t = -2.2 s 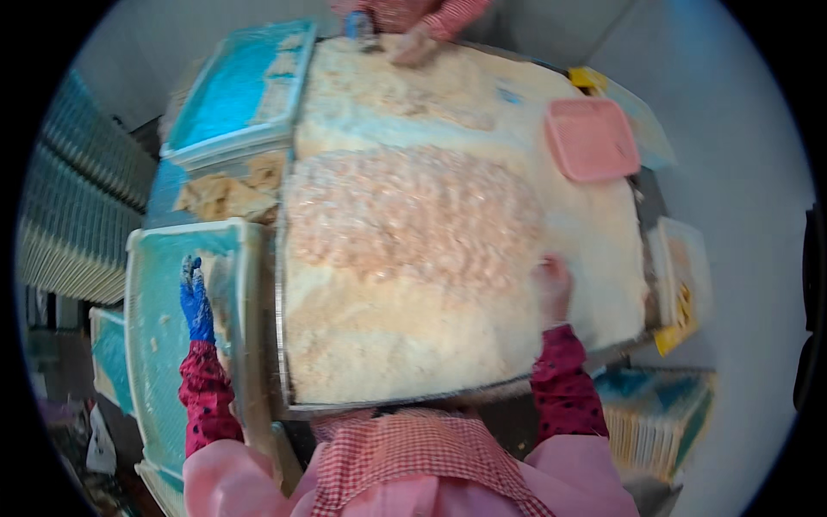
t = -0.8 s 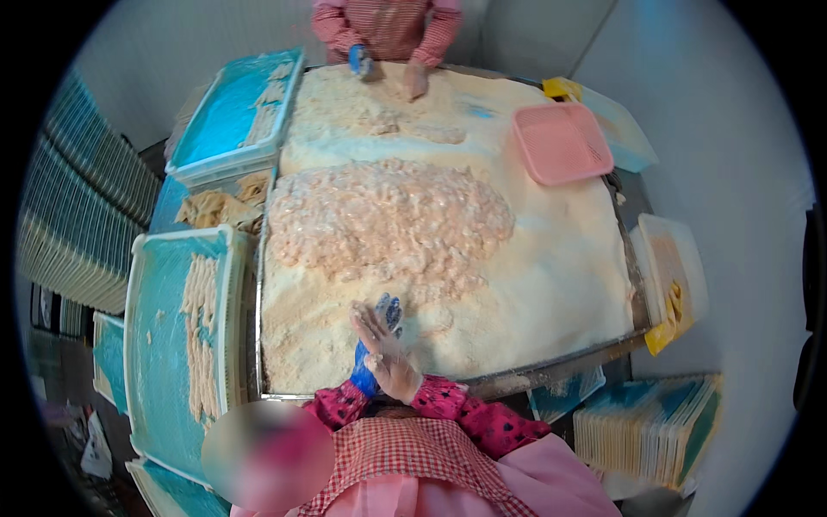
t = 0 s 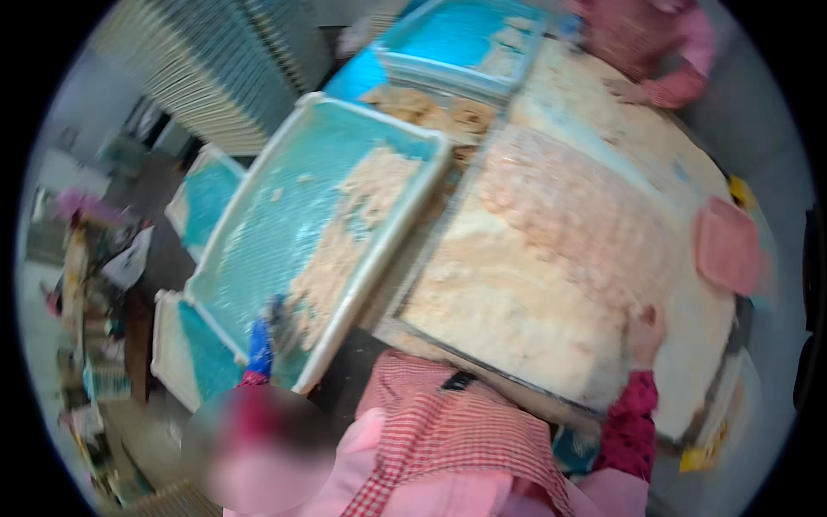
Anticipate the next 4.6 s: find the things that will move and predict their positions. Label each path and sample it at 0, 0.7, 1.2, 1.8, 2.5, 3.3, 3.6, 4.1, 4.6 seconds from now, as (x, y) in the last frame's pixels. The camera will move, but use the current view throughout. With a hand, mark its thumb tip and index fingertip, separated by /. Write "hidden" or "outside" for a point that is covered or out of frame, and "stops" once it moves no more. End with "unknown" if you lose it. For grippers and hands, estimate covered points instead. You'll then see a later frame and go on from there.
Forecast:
floured chicken strip: (289, 323) (357, 299) (357, 299) hidden hidden hidden hidden hidden hidden
floured chicken strip: hidden (596, 320) (522, 329) (541, 327) (439, 260) (284, 288) (292, 287) (309, 285) (309, 285)
left hand: (263, 312)/(272, 300) (561, 350)/(572, 337) (464, 323)/(482, 298) (518, 331)/(524, 316) (387, 231)/(408, 215) (280, 240)/(290, 237) (345, 276)/(340, 250) (505, 315)/(508, 295) (509, 318)/(518, 281)
right hand: (630, 317)/(633, 311) (612, 353)/(619, 339) (583, 314)/(585, 304) (546, 333)/(561, 314) (540, 332)/(549, 315) (569, 327)/(582, 311) (554, 360)/(563, 340) (570, 347)/(578, 326) (513, 323)/(525, 283)

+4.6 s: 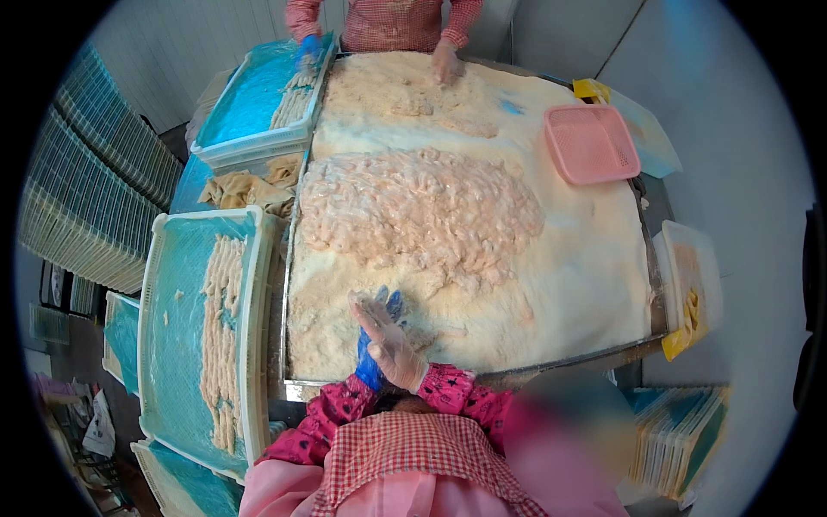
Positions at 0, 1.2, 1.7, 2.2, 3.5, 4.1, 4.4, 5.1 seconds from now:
floured chicken strip: (380, 323) (199, 273) stops
floured chicken strip: hidden (417, 323) (404, 316) (377, 331) (192, 278) stops
floured chicken strip: hidden hidden hidden hidden (403, 327) (394, 344) (379, 341) (216, 432)
left hand: (363, 337)/(358, 301) (407, 336)/(405, 309) (407, 325)/(408, 307) (353, 331)/(363, 304) (391, 347)/(400, 317) (373, 322)/(389, 305) (368, 333)/(379, 309) (192, 423)/(204, 412)
right hand: (365, 340)/(361, 300) (445, 341)/(440, 322) (450, 311)/(447, 291) (378, 320)/(378, 286) (454, 327)/(458, 304) (385, 327)/(376, 300) (366, 342)/(363, 295) (430, 261)/(423, 251)

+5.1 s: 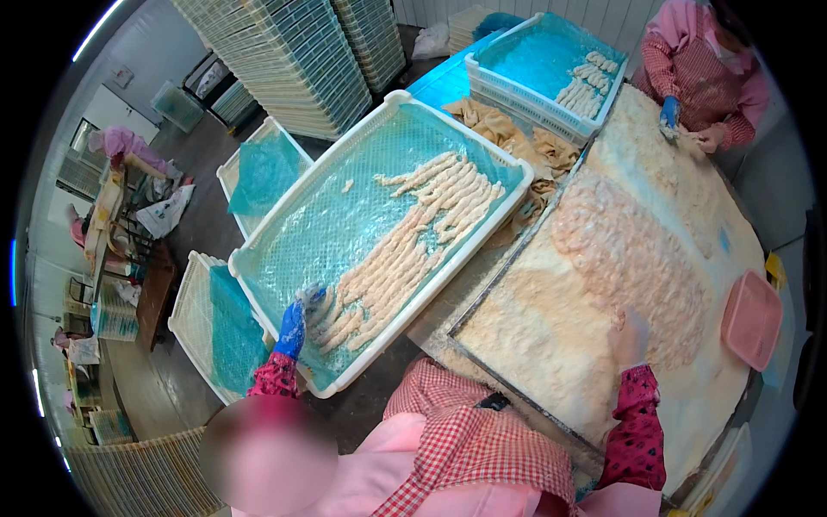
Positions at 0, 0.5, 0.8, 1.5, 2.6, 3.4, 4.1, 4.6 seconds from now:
floured chicken strip: hidden (613, 340) (575, 350) (578, 357) (361, 230) (412, 245) (412, 245) hidden
floured chicken strip: hidden hidden hidden hidden hidden (561, 345) (566, 368) (291, 271)
left hand: (302, 291)/(317, 287) (345, 292)/(348, 271) (525, 345)/(529, 318) (580, 350)/(587, 349) (353, 215)/(363, 212) (548, 360)/(565, 342) (554, 342)/(572, 354) (288, 261)/(305, 254)
right hand: (618, 325)/(621, 315) (603, 356)/(603, 351) (602, 379)/(607, 372) (606, 381)/(620, 364) (636, 350)/(641, 339) (608, 387)/(622, 373) (568, 378)/(587, 341) (624, 377)/(631, 362)

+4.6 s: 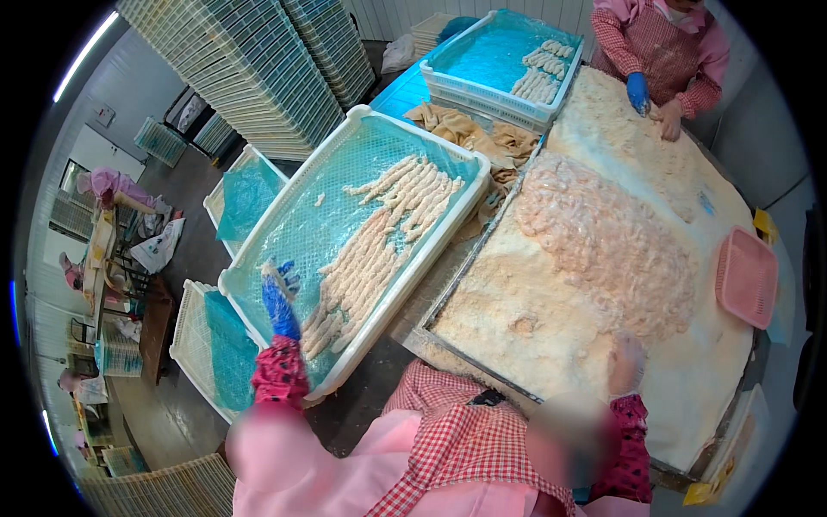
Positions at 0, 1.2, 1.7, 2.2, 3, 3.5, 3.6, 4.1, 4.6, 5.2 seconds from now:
floured chicken strip: hidden (578, 375) (576, 342) (567, 358) (568, 341) (319, 203) (345, 226) (355, 236) stops
floured chicken strip: hidden hidden hidden hidden hidden hidden hidden hidden (573, 350) (534, 340)
left hand: (274, 271)/(290, 265) (532, 313)/(543, 289) (525, 324)/(537, 302) (543, 353)/(550, 344) (553, 338)/(564, 326) (318, 207)/(330, 202) (331, 213)/(339, 211) (324, 249)/(327, 241) (519, 306)/(524, 297) (530, 315)/(548, 310)
right hand: (618, 354)/(622, 337) (589, 387)/(601, 366) (612, 377)/(621, 363) (593, 387)/(601, 371) (571, 343)/(579, 311) (545, 328)/(547, 310) (539, 326)/(544, 305) (586, 367)/(592, 348) (605, 370)/(610, 354) (570, 348)/(573, 335)

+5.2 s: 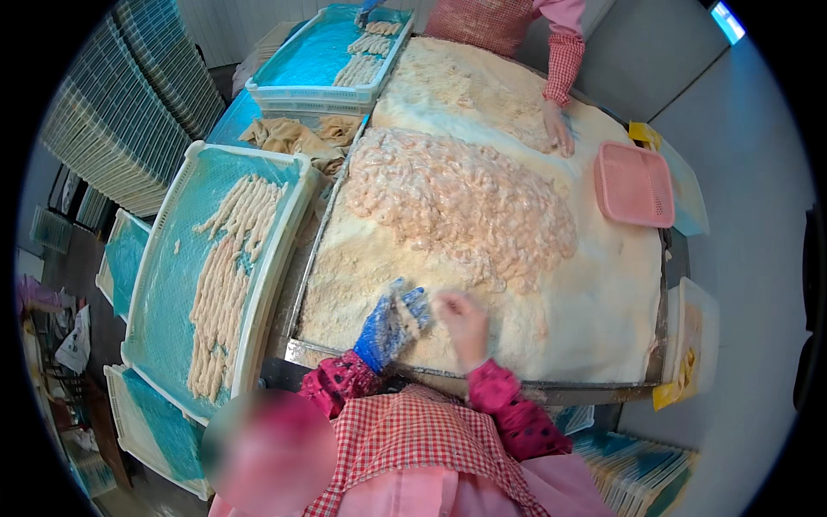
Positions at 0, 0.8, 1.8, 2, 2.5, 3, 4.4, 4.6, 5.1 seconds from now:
floured chicken strip: (406, 315) (411, 321) (395, 317) (197, 312) (189, 368) (188, 355) hidden hidden hidden
floured chicken strip: hidden hidden hidden hidden hidden (424, 308) (344, 312) (200, 304) (188, 349)
left hand: (386, 294)/(406, 283) (391, 307)/(408, 297) (359, 304)/(377, 278) (187, 311)/(206, 300) (169, 345)/(174, 334) (377, 340)/(383, 291) (316, 290)/(338, 280) (183, 303)/(195, 287) (178, 321)/(181, 312)
right hand: (438, 311)/(437, 298) (405, 308)/(404, 276) (436, 307)/(442, 275) (502, 266)/(506, 256) (499, 258)/(500, 251) (454, 329)/(462, 306) (493, 279)/(496, 266) (508, 292)/(512, 281) (515, 294)/(518, 287)

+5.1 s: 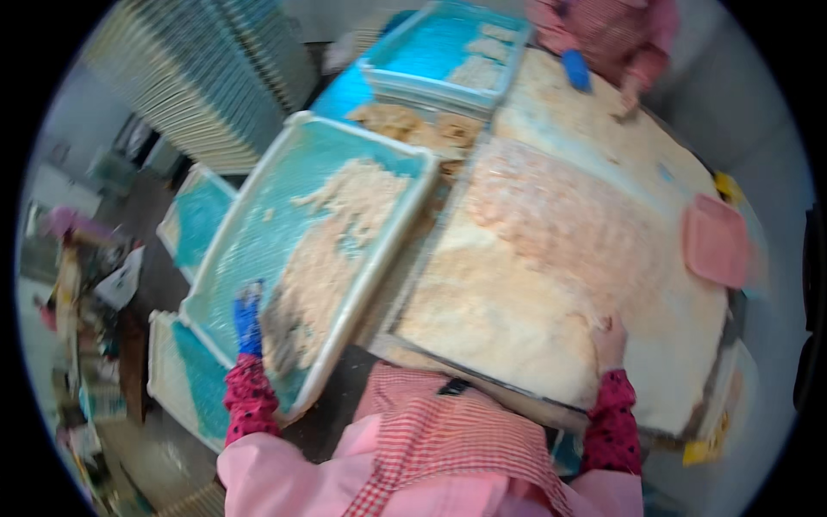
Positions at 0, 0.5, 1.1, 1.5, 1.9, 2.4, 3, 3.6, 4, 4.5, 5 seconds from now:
floured chicken strip: hidden (565, 331) (555, 349) (539, 340) (533, 337) (547, 341) (234, 301) (272, 316) hidden hidden hidden
floured chicken strip: hidden hidden hidden hidden hidden hidden hidden (557, 335) (552, 331) (510, 331) (519, 317)
left hand: (255, 292)/(259, 283) (501, 338)/(513, 318) (511, 354)/(526, 319) (504, 340)/(513, 322) (511, 311)/(527, 316) (507, 323)/(516, 307) (227, 302)/(241, 300) (439, 316)/(440, 281) (537, 341)/(540, 319) (471, 339)/(484, 309) (497, 319)/(498, 304)
right hand: (600, 327)/(603, 321) (559, 346)/(574, 332) (549, 366)/(562, 334) (569, 359)/(578, 341) (575, 339)/(582, 317) (541, 323)/(553, 291) (583, 324)/(589, 315) (559, 361)/(576, 344) (573, 330)/(586, 317) (552, 360)/(557, 335) (548, 332)/(551, 313)

